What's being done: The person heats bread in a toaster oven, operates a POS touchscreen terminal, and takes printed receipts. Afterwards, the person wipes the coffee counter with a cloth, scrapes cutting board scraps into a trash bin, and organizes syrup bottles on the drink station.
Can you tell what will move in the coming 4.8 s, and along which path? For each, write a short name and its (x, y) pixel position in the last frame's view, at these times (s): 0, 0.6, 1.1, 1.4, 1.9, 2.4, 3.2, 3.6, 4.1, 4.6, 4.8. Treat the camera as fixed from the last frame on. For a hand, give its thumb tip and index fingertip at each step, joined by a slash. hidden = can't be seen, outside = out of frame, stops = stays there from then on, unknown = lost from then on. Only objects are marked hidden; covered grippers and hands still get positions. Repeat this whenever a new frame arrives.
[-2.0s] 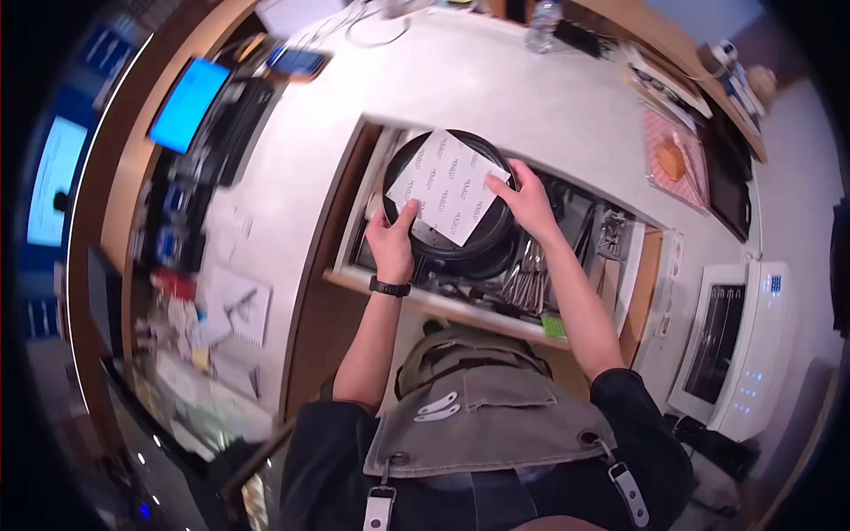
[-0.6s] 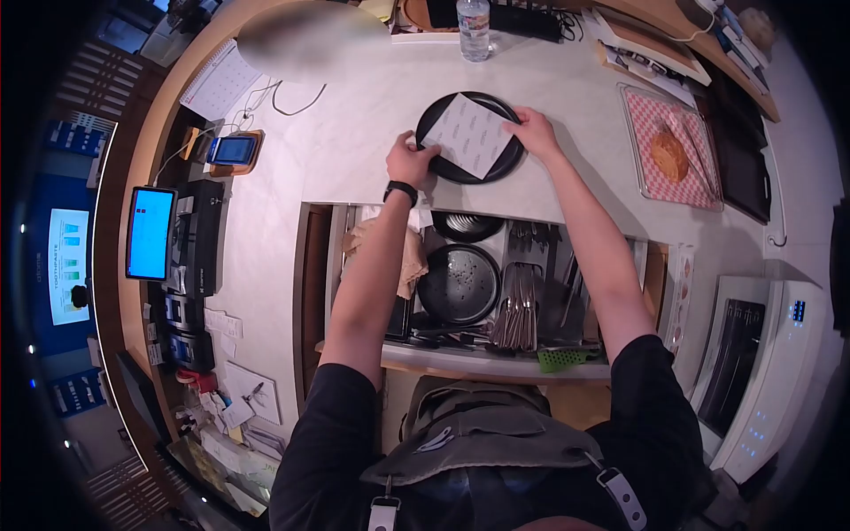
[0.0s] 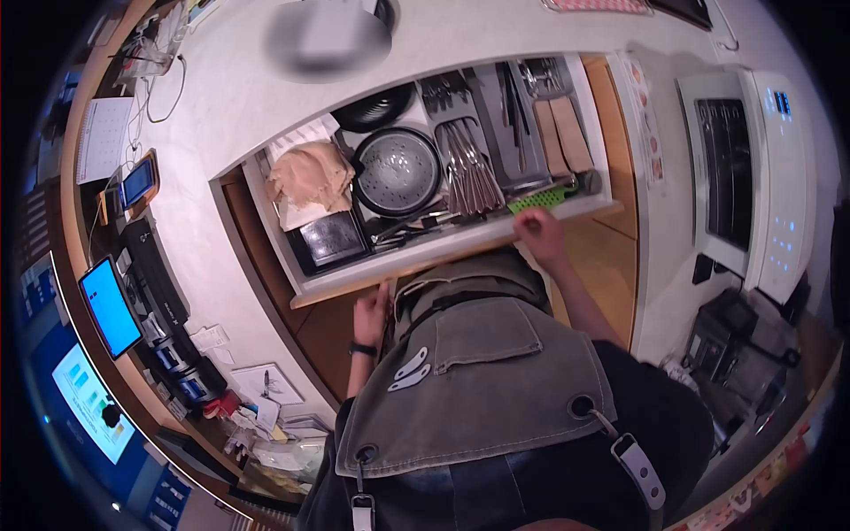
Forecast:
brown folded napkin: (550, 135) (553, 141) (553, 142) (567, 145) (419, 224) (351, 275) (345, 283) (375, 263) (417, 250) (365, 280) (344, 293)
silver table knife: hidden hidden hidden hidden hidden hidden (506, 104) (516, 152) (423, 207) (373, 240) (344, 241)
left hand: (385, 287)/(390, 306) (380, 275)/(377, 278) (386, 272)/(382, 273) (387, 267)/(383, 267) (410, 201)/(425, 188) (358, 254)/(360, 226) (346, 270)/(346, 250) (384, 242)/(385, 231) (432, 225)/(430, 222) (375, 246)/(377, 240) (352, 258)/(353, 252)
right hand: (516, 222)/(519, 218) (552, 152)/(563, 155) (546, 157)/(558, 153) (562, 150)/(568, 150) (465, 211)/(461, 225) (469, 162)/(478, 154) (498, 128)/(506, 124) (504, 150)/(504, 152) (429, 246)/(428, 242) (457, 231)/(463, 218) (464, 237)/(466, 218)

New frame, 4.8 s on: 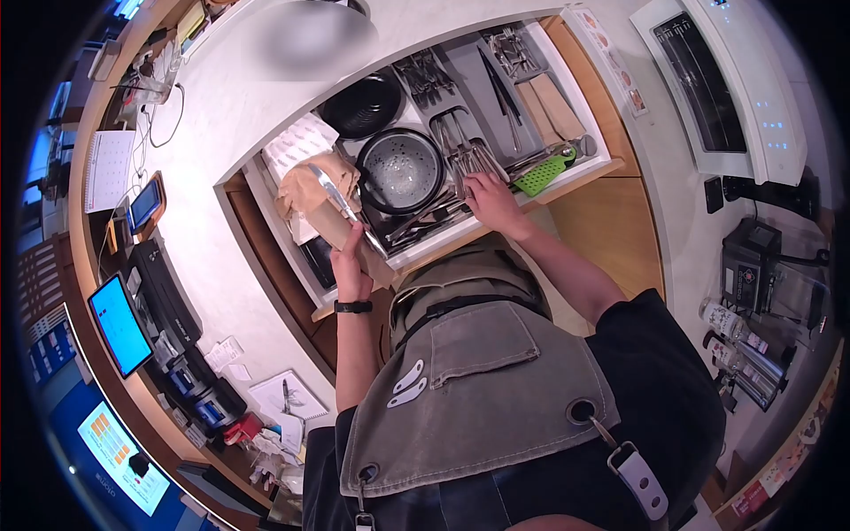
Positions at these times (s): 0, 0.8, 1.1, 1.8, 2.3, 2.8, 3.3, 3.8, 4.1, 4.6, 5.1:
wooden cutlery drawer: (467, 236) (467, 236) (467, 236) (473, 229) (445, 208) (407, 150) (319, 146) hidden hidden hidden hidden
brown folded napkin: (349, 244) (355, 247) (359, 244) (358, 232) (316, 258) (315, 220) (378, 324) (502, 383) (537, 409) (547, 448) (556, 484)
silver table knife: (348, 211) (355, 215) (360, 211) (356, 202) (300, 233) (299, 203) (355, 320) (489, 403) (525, 426) (539, 464) (548, 495)
left hand: (357, 226)/(358, 223) (361, 228)/(362, 225) (367, 227)/(366, 223) (362, 213)/(366, 211) (307, 239)/(309, 230) (310, 203)/(316, 199) (368, 308)/(366, 306) (489, 391)/(485, 386) (524, 420)/(520, 414) (537, 458)/(533, 454) (548, 492)/(544, 486)
right hand: (469, 200)/(467, 182) (488, 187)/(489, 171) (480, 189)/(484, 185) (477, 238)/(479, 229) (457, 204)/(457, 196) (425, 143)/(418, 137) (377, 116)/(380, 125) (368, 259)/(372, 256) (399, 278)/(402, 273) (462, 400)/(461, 394) (544, 485)/(544, 483)

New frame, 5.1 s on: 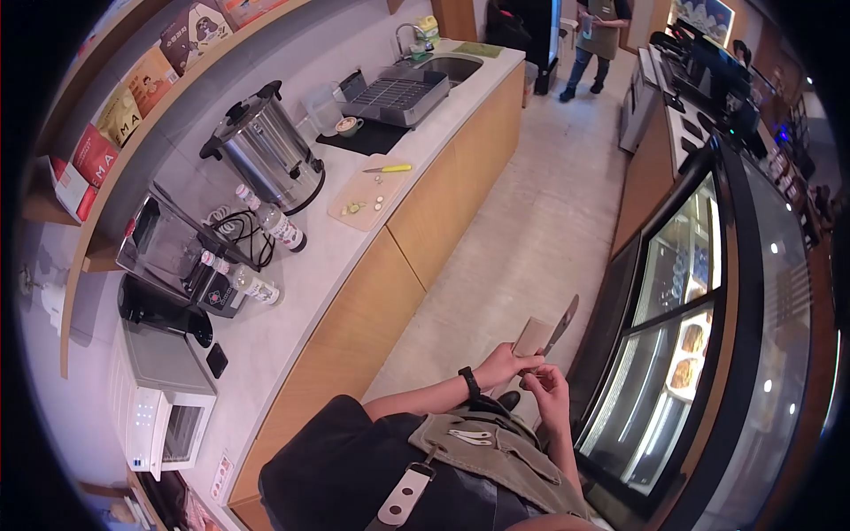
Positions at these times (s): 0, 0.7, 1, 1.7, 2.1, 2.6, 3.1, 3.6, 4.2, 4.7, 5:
brown folded napkin: (526, 348) (518, 204) (454, 140) (383, 340) (331, 477) outside outside outside outside hidden hidden
silver table knife: (552, 339) (542, 201) (505, 148) (366, 290) (328, 436) (304, 524) outside outside outside hidden hidden
left hand: (540, 358)/(542, 354) (527, 212)/(529, 216) (465, 134)/(470, 138) (375, 333)/(370, 335) (321, 479)/(315, 477) outside outside outside outside unknown
right hand: (529, 377)/(532, 370) (548, 218)/(536, 224) (512, 162)/(506, 165) (385, 284)/(383, 290) (349, 439)/(356, 435) (316, 522)/(322, 519) outside outside outside outside (300, 524)/(293, 520)

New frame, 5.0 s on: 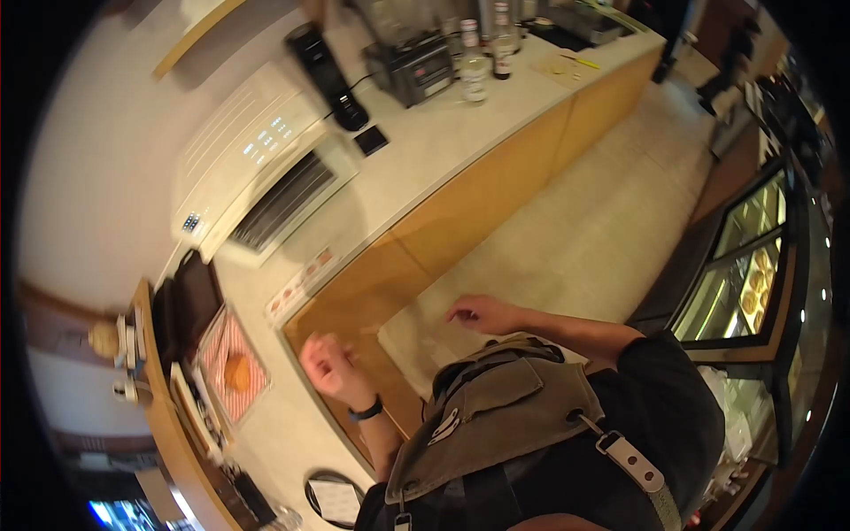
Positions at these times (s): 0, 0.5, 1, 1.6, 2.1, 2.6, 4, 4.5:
white toaster oven door with glass window: (283, 202) (283, 202) (283, 202) (288, 199) (298, 213) (342, 235) stops
metal tongs: (218, 344) (218, 344) (218, 344) (218, 344) (218, 344) (218, 344) (230, 356) (227, 335)
round golden bread roll: (238, 372) (238, 372) (238, 372) (238, 372) (238, 372) (238, 372) (224, 382) (207, 354)
left hand: (327, 343)/(317, 336) (546, 218)/(545, 210) (524, 120)/(525, 128) (258, 184)/(260, 184) (275, 227)/(282, 229) (341, 285)/(341, 277) (252, 407)/(250, 409) (251, 404)/(251, 409)
right hand: (461, 323)/(449, 318) (552, 251)/(548, 240) (579, 162)/(575, 153) (517, 191)/(512, 194) (406, 262)/(403, 258) (218, 342)/(215, 342) (235, 342)/(226, 333) (240, 325)/(238, 307)

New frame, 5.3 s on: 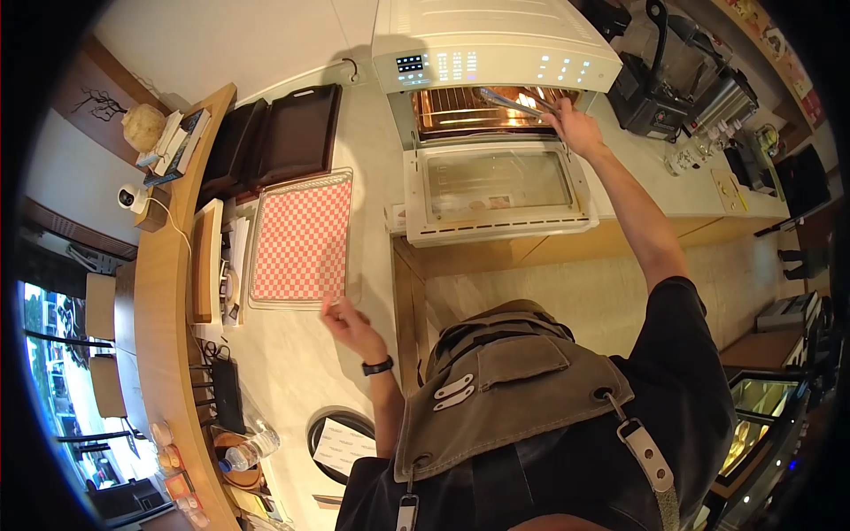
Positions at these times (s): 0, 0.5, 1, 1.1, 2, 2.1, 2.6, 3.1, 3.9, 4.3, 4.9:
white toaster oven door with glass window: (498, 187) (491, 188) (508, 131) (500, 127) stops
metal tongs: (525, 105) (561, 136) (617, 208) (566, 196) (326, 239) stops
round golden bread roll: (433, 133) (504, 93) hidden hidden hidden hidden hidden hidden hidden hidden hidden
left hand: (345, 298)/(334, 293) (473, 246)/(470, 235) (468, 110)/(471, 106) (464, 106)/(467, 101) (353, 290)/(358, 288) (349, 289)/(353, 289) (307, 334)/(303, 334) (322, 337)/(306, 341) stops
right hand: (545, 116)/(561, 109) (586, 156)/(603, 149) (641, 248)/(618, 233) (602, 236)/(581, 221) (577, 91)/(586, 75) (600, 70)/(612, 51) (586, 67)/(594, 50) (572, 81)/(594, 46) (575, 87)/(598, 50) (574, 91)/(598, 51) (563, 77)/(594, 46)

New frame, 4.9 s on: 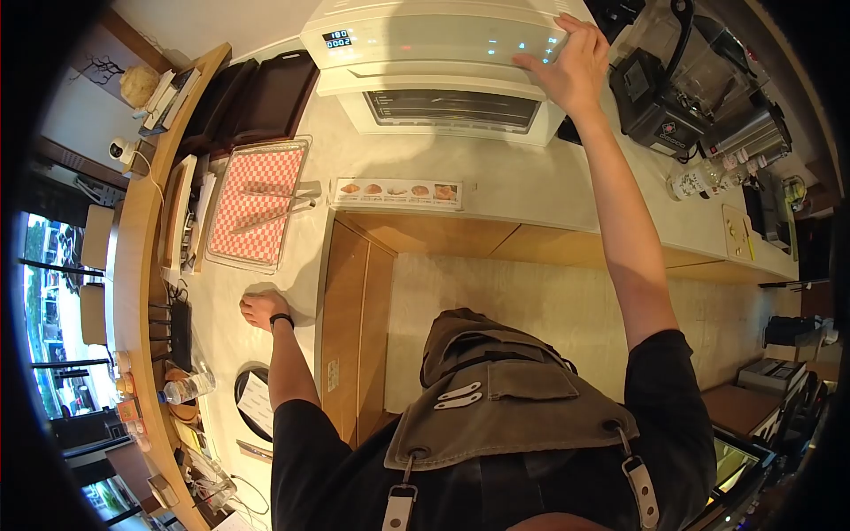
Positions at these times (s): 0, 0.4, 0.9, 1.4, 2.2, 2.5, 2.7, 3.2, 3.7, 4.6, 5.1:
left hand: (257, 295)/(245, 296) (257, 295)/(244, 296) (257, 295)/(244, 296) (259, 294)/(244, 296) (258, 294)/(245, 296) (257, 294)/(245, 296) (257, 296)/(245, 298) (257, 294)/(244, 296) (284, 380)/(282, 371) (259, 435)/(253, 429) (569, 309)/(565, 288)
right hand: (519, 54)/(563, 18) (546, 51)/(560, 19) (549, 49)/(560, 20) (548, 46)/(561, 22) (547, 60)/(559, 19) (548, 64)/(558, 17) (547, 63)/(557, 17) (545, 64)/(560, 19) (546, 43)/(559, 21) (302, 391)/(294, 378) (598, 406)/(596, 397)

